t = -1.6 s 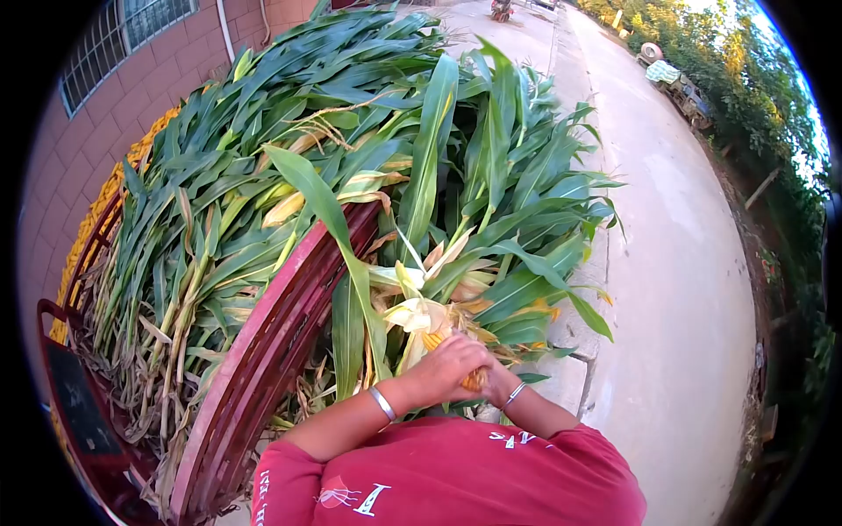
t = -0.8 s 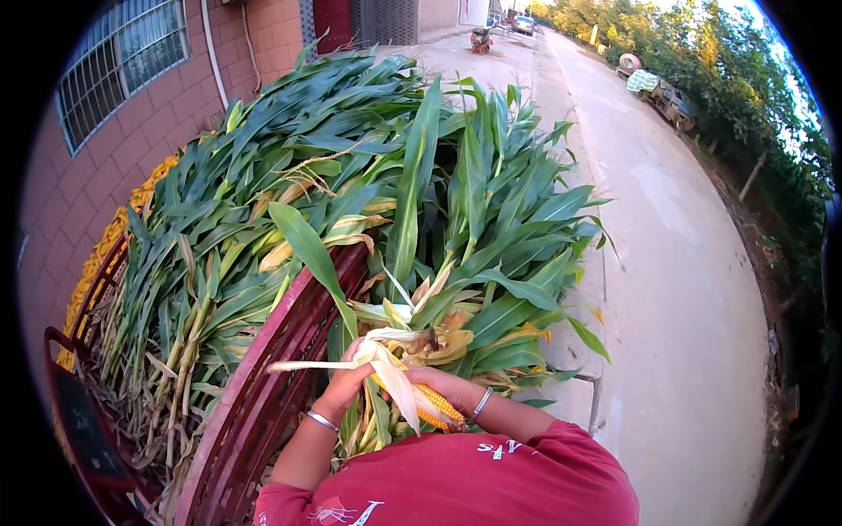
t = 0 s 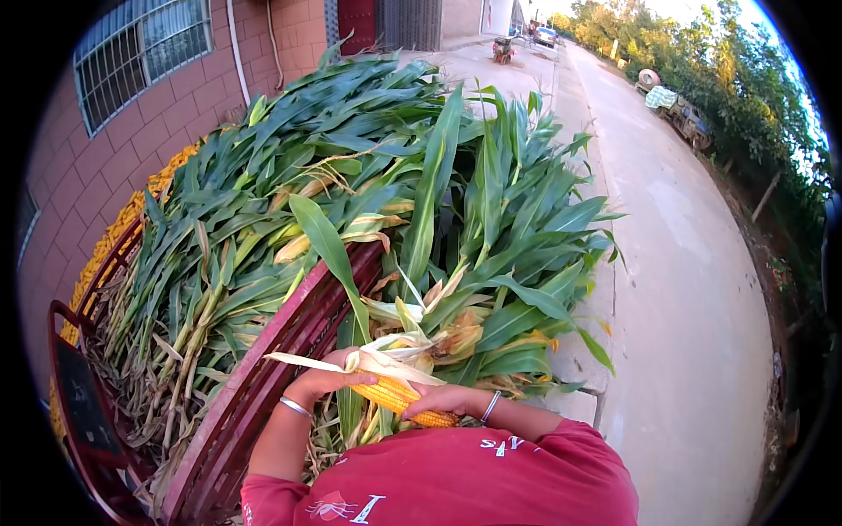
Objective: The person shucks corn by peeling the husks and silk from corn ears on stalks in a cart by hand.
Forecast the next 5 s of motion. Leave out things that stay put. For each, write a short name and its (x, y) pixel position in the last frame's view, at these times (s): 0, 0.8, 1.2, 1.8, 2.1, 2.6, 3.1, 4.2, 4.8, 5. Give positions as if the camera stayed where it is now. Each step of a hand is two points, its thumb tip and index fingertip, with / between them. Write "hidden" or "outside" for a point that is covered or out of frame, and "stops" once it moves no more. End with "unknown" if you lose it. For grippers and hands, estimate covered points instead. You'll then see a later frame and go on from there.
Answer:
yellow corn ear: (405, 398) (383, 380) (363, 364) (432, 328) (427, 342) (334, 304) hidden hidden hidden hidden
bunch of pale corn husks: (372, 362) (325, 304) (277, 281) (364, 353) hidden hidden hidden hidden hidden hidden
corn stalk with dry base: (214, 300) (214, 300) (214, 300) (214, 300) (214, 300) (214, 300) (214, 300) (220, 292) (204, 262) (213, 267)
leafy corn stalk with ear: hidden hidden hidden hidden hidden (248, 266) (248, 266) (261, 232) (272, 237) (277, 241)
left hand: (381, 379)/(386, 359) (346, 323)/(347, 327) (291, 280)/(300, 307) (377, 378)/(366, 345) (431, 369)/(421, 328) (318, 307)/(336, 298) (162, 317)/(164, 311) (217, 318)/(208, 303) (192, 279)/(191, 268) (208, 283)/(202, 273)
right hand: (405, 416)/(386, 387) (397, 401)/(381, 376) (366, 387)/(361, 366) (426, 330)/(423, 330) (433, 352)/(420, 347) (474, 396)/(470, 404) (339, 297)/(342, 296) (275, 277)/(283, 282) stops

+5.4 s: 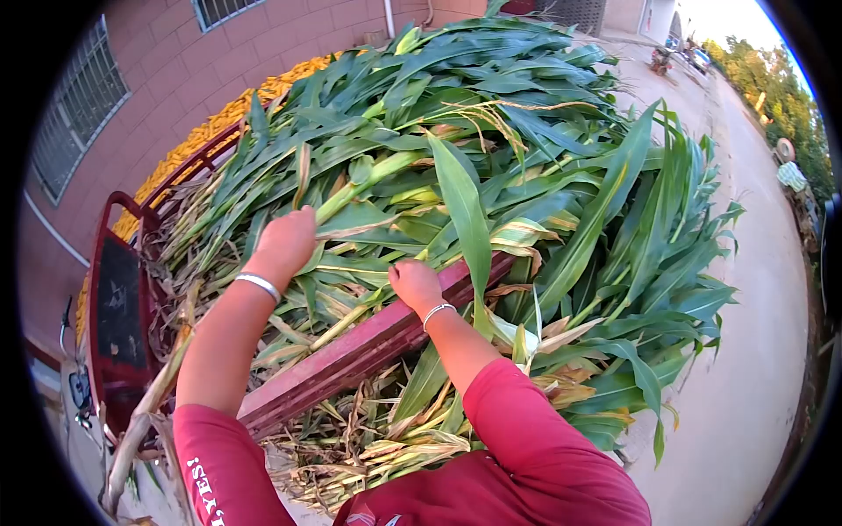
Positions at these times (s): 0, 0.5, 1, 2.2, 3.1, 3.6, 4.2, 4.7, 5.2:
corn stalk with dry base: (329, 206) (319, 221) (299, 269) stops
leafy corn stalk with ear: (421, 256) (434, 249) (395, 248) (489, 373) outside hidden hidden hidden outside
left hand: (310, 233)/(307, 225) (294, 246)/(294, 234) (355, 319)/(347, 304) (324, 498)/(311, 492) (623, 478)/(630, 461) (730, 378)/(695, 379) (632, 417)/(596, 423) (658, 414)/(632, 410) (583, 420)/(569, 411)
right hand: (395, 268)/(403, 275) (394, 272)/(403, 278) (390, 274)/(399, 280) (516, 292)/(506, 268) (575, 411)/(642, 379) (552, 439)/(637, 405) (512, 442)/(597, 403) (530, 467)/(593, 405) (644, 366)/(623, 365)

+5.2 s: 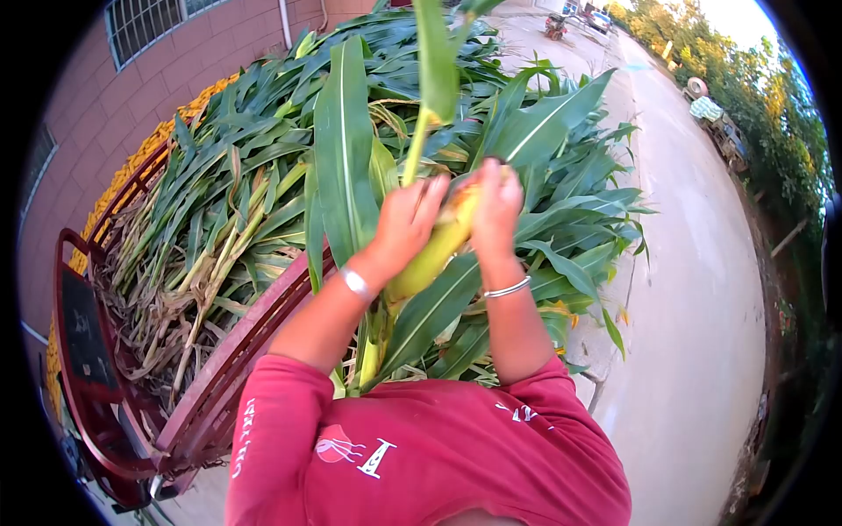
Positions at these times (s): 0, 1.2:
leafy corn stalk with ear: (401, 256) (383, 277)
left hand: (447, 189)/(443, 201) (364, 339)/(363, 360)
right hand: (489, 162)/(478, 173) (440, 188)/(439, 192)

